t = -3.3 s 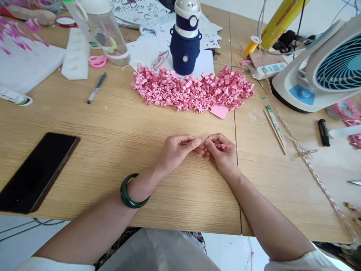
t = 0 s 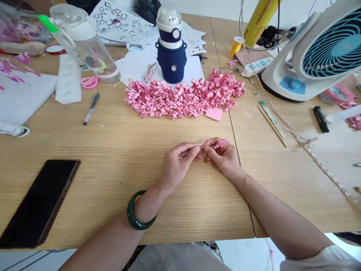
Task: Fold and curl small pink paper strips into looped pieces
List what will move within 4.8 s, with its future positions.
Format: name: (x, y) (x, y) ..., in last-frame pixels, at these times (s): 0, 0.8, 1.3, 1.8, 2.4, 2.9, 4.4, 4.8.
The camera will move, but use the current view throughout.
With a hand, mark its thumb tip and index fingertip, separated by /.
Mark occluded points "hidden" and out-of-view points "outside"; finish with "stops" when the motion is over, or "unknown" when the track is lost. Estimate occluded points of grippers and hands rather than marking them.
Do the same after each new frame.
pink paper piece with curled fringe: (221, 143) (218, 147) (222, 145) (218, 152) (215, 145) (216, 141) (209, 137) (208, 137)
left hand: (202, 147)/(202, 146) (199, 149)/(199, 151) (200, 150)/(207, 148) (202, 150)/(203, 150) (200, 145)/(199, 148) (203, 148)/(201, 149) (194, 143)/(195, 149) (197, 145)/(195, 149)

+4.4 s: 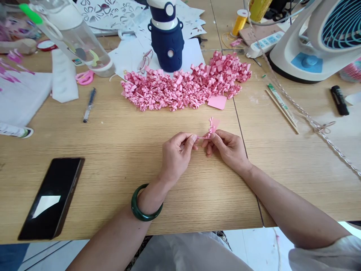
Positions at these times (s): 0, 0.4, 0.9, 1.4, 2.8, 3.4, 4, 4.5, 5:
left hand: (197, 134)/(198, 141) (200, 137)/(198, 141) (199, 135)/(199, 140) (200, 137)/(199, 140) (198, 131)/(198, 136) (200, 134)/(200, 137) (205, 138)/(204, 143) (206, 140)/(203, 143) (204, 141)/(204, 144)
right hand: (208, 132)/(204, 144) (208, 133)/(205, 144) (209, 132)/(207, 144) (209, 131)/(206, 143) (210, 130)/(209, 143) (211, 129)/(211, 142) (203, 139)/(207, 141) stops

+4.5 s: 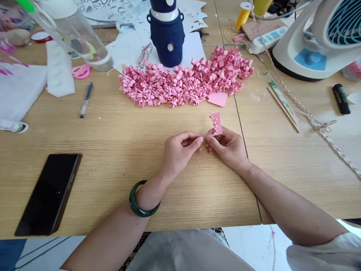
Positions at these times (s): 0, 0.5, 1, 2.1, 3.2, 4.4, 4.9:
pink paper piece with curled fringe: (216, 124) (215, 123) (217, 123) (215, 125) (222, 129) (216, 145) (220, 138)
left hand: (206, 137)/(203, 140) (203, 138)/(203, 141) (206, 138)/(205, 139) (202, 138)/(200, 141) (207, 138)/(209, 138) (205, 139)/(206, 142) (207, 139)/(214, 134)

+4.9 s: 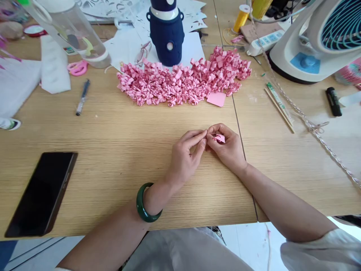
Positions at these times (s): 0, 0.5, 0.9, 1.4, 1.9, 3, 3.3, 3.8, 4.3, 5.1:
pink paper piece with curled fringe: (219, 138) (218, 131) (211, 125) (209, 124) (212, 122) (212, 123) (213, 122) (212, 122) (212, 123) (208, 126)
left hand: (206, 139)/(212, 133) (202, 132)/(202, 139) (200, 131)/(198, 137) (199, 132)/(197, 137) (197, 131)/(200, 137) (197, 130)/(198, 137) (193, 126)/(199, 134) (197, 130)/(199, 133) (196, 131)/(199, 136) (201, 137)/(196, 140)
right hand: (201, 136)/(208, 135) (198, 139)/(205, 137) (209, 128)/(205, 138) (208, 128)/(205, 140) (208, 127)/(207, 137) (208, 127)/(207, 136) (209, 126)/(208, 136) (209, 127)/(208, 135) stops

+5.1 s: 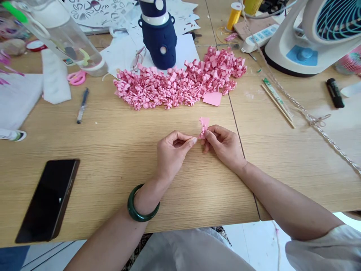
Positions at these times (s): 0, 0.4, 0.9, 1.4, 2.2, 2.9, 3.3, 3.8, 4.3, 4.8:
pink paper piece with curled fringe: (204, 126) (208, 124) (210, 123) (205, 126) (211, 122) (210, 123) (211, 126) (219, 129) (217, 127) (216, 130)
left hand: (198, 138)/(193, 141) (195, 134)/(195, 137) (194, 134)/(196, 135) (197, 138)/(193, 142) (195, 135)/(196, 138) (196, 132)/(194, 134) (197, 133)/(197, 137) (195, 131)/(197, 136) (199, 135)/(200, 138) (199, 137)/(198, 141)
right hand: (202, 129)/(202, 138) (206, 126)/(205, 135) (207, 124)/(207, 134) (203, 127)/(203, 136) (209, 123)/(209, 134) (207, 124)/(209, 134) (196, 138)/(196, 134) (197, 133)/(203, 139) (197, 135)/(202, 139) (197, 137)/(200, 141)

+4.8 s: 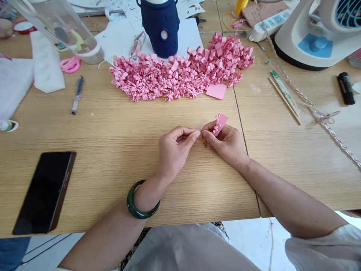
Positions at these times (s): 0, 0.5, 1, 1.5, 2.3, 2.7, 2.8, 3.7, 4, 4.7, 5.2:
pink paper piece with curled fringe: (219, 124) (217, 120) (216, 116) (213, 116) (209, 112) (212, 111) (213, 112) (212, 110) (211, 111) (210, 112) (208, 117)
left hand: (201, 131)/(200, 136) (201, 131)/(202, 133) (201, 128)/(201, 131) (203, 130)/(200, 132) (200, 127)/(198, 129) (200, 126)/(198, 129) (200, 125)/(199, 129) (196, 125)/(196, 129) (199, 127)/(195, 129) (197, 128)/(195, 130) (194, 127)/(193, 130)
right hand: (199, 131)/(202, 136) (200, 128)/(204, 133) (199, 130)/(204, 132) (198, 130)/(203, 132) (195, 125)/(199, 128) (197, 126)/(201, 128) (197, 124)/(201, 127) (197, 123)/(200, 127) (197, 124)/(200, 128) (195, 126)/(199, 129) (196, 129)/(198, 132)

